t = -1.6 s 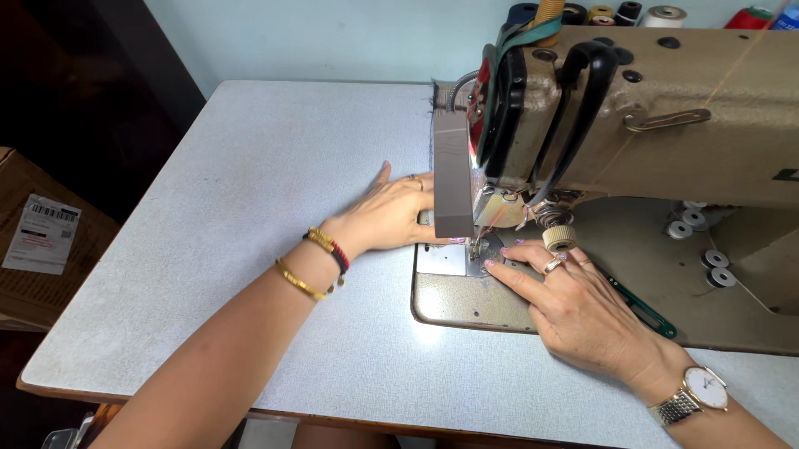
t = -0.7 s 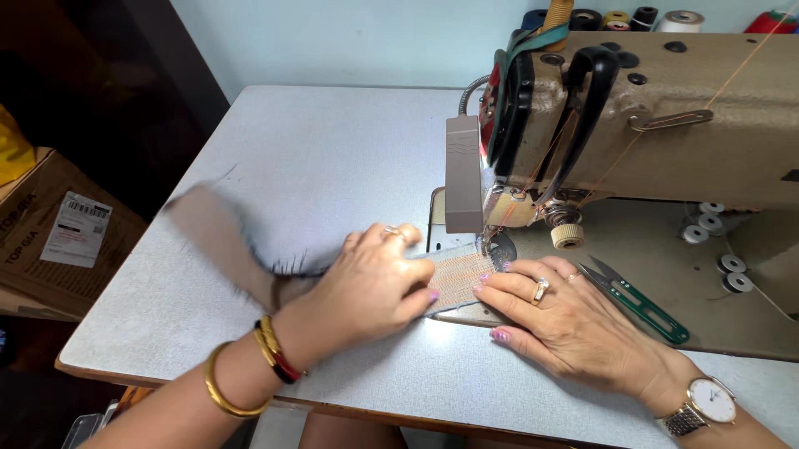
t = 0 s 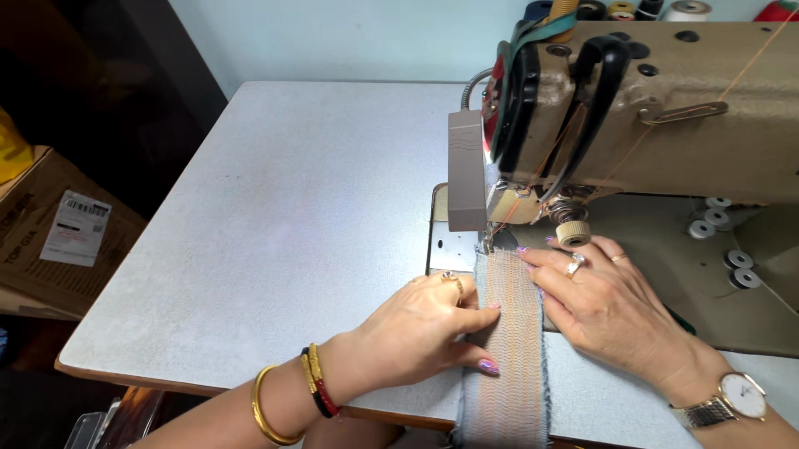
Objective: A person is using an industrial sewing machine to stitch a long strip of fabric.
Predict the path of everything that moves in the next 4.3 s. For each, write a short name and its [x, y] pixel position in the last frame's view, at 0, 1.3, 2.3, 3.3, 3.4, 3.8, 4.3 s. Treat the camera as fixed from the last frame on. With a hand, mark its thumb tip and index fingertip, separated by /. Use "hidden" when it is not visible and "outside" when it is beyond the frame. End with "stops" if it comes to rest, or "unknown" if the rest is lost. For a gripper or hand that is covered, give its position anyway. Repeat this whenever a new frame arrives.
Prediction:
long stitched denim fabric strip: [509, 368] [519, 357] [520, 339] [521, 319] [521, 315] [517, 303] [516, 294]
left hand: [495, 370]/[484, 326] [499, 316]/[500, 273] [497, 320]/[499, 267] [500, 329]/[500, 266] [500, 328]/[500, 263] [500, 338]/[497, 284] [501, 342]/[498, 272]
right hand: [546, 290]/[530, 276] [538, 291]/[529, 255] [531, 315]/[522, 268] [535, 300]/[523, 259] [533, 306]/[521, 259] [534, 301]/[522, 256] [536, 296]/[522, 257]

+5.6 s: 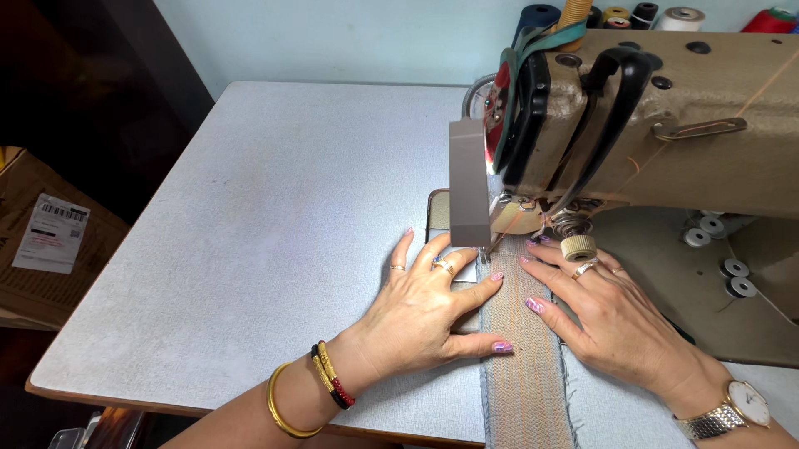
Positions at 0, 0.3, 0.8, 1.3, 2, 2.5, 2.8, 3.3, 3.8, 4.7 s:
long stitched denim fabric strip: [514, 299] [513, 293] [511, 281] [511, 265] [509, 251] [506, 246] [506, 243] [508, 241] [497, 188] [335, 342]
left hand: [502, 354]/[498, 281] [502, 347]/[494, 281] [497, 344]/[494, 285] [502, 349]/[497, 280] [498, 334]/[500, 289] [503, 345]/[499, 304] [506, 346]/[499, 293] [505, 345]/[500, 271] [506, 169]/[509, 153] [405, 309]/[353, 281]
right hand: [537, 307]/[522, 265] [533, 312]/[521, 269] [534, 311]/[522, 268] [530, 319]/[518, 276] [528, 322]/[517, 295] [528, 323]/[520, 279] [538, 300]/[519, 278] [541, 285]/[525, 269] [554, 277]/[528, 265] [564, 283]/[536, 269]

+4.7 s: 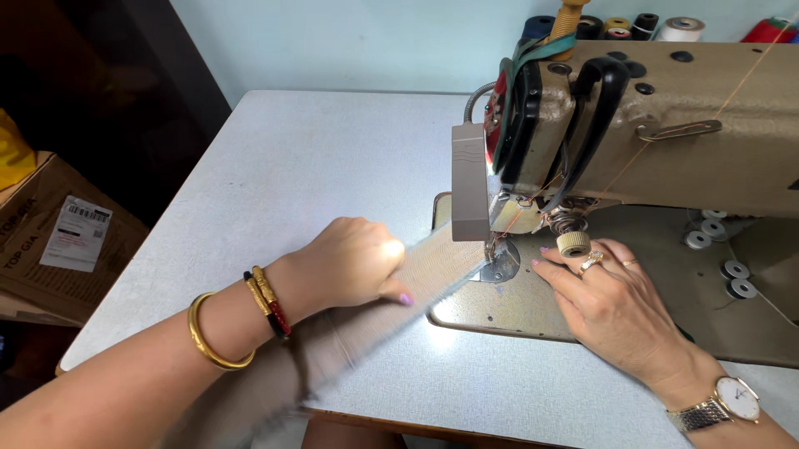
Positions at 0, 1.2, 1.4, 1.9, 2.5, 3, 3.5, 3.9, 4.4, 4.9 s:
long stitched denim fabric strip: [343, 334] [473, 337] [474, 330] [476, 339] [471, 325] [469, 307] [475, 298] [472, 286] [474, 272] [469, 272]
left hand: [411, 305]/[362, 276] [502, 357]/[468, 267] [502, 345]/[468, 259] [501, 321]/[471, 243] [494, 292]/[481, 227] [497, 270]/[470, 187] [501, 392]/[468, 296] [494, 376]/[463, 282] [493, 345]/[463, 258] [489, 316]/[463, 246]

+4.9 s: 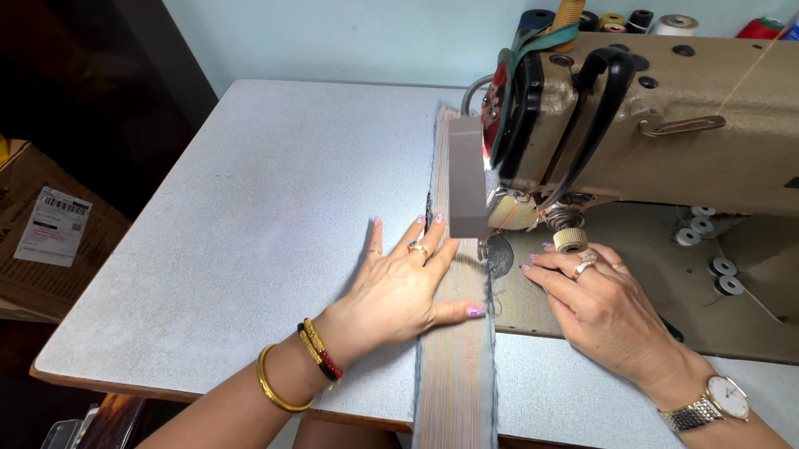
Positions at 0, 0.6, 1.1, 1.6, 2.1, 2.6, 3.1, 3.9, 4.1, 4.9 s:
long stitched denim fabric strip: [462, 268] [461, 259] [466, 256] [461, 253] [463, 243] [446, 207] [445, 182] [441, 174] [441, 173] [443, 141]
left hand: [481, 313]/[456, 241] [481, 277]/[450, 212] [493, 348]/[454, 254] [482, 371]/[456, 279] [479, 342]/[457, 254] [472, 313]/[457, 240] [468, 280]/[456, 215] [470, 295]/[450, 284] [464, 283]/[457, 275] [468, 207]/[474, 201]
right hand: [552, 282]/[527, 272] [554, 281]/[528, 274] [555, 281]/[526, 272] [553, 281]/[526, 272] [506, 337]/[487, 304] [507, 344]/[484, 306] [504, 342]/[485, 297] [501, 334]/[489, 290] [503, 326]/[488, 281] [506, 316]/[494, 268]

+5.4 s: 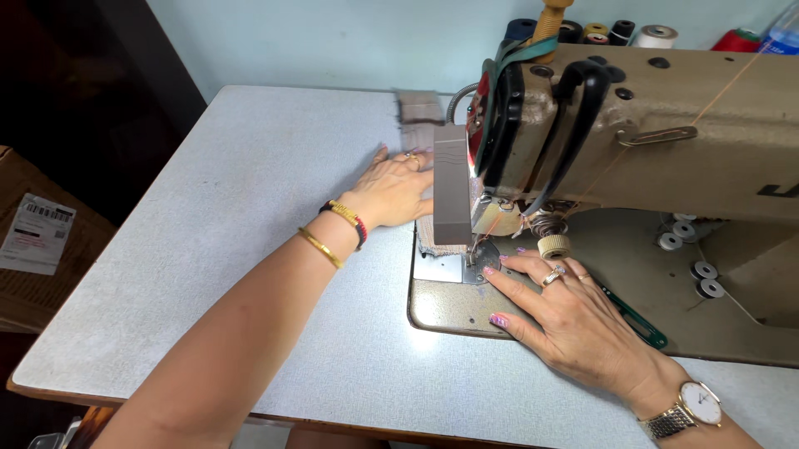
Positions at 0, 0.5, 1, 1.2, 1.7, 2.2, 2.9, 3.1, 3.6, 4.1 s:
long stitched denim fabric strip: [419, 140] [297, 203] [444, 367] [490, 373] [505, 374] [503, 363] [502, 351] [502, 344] [499, 338] [500, 336]
left hand: [448, 202]/[450, 169] [394, 247]/[354, 242] [402, 396]/[413, 366] [459, 429]/[468, 372] [486, 429]/[482, 356] [494, 406]/[478, 336] [494, 376]/[482, 297] [492, 360]/[480, 286] [482, 358]/[483, 270] [477, 372]/[487, 287]
right hand: [501, 319]/[488, 274] [499, 320]/[486, 281] [495, 328]/[491, 304] [507, 309]/[513, 293] [515, 308]/[514, 292] [514, 305]/[510, 273] [517, 302]/[509, 267] [517, 304]/[507, 267] stops

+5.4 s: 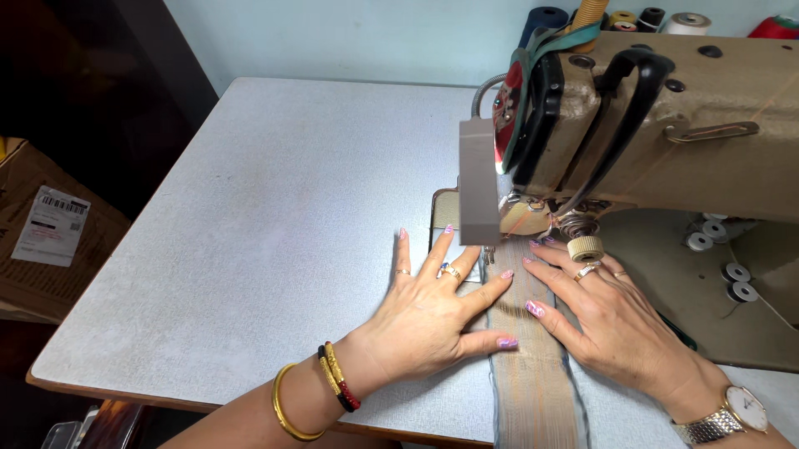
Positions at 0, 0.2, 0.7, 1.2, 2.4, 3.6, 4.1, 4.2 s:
long stitched denim fabric strip: [524, 318] [526, 312] [527, 303] [526, 298] [520, 288] [517, 271] [516, 259] [516, 256]
right hand: [538, 310]/[526, 267] [538, 311]/[527, 266] [540, 309]/[526, 267] [540, 310]/[526, 268] [538, 308]/[526, 266] [535, 317]/[522, 272] [543, 306]/[527, 284] [534, 317]/[523, 301]

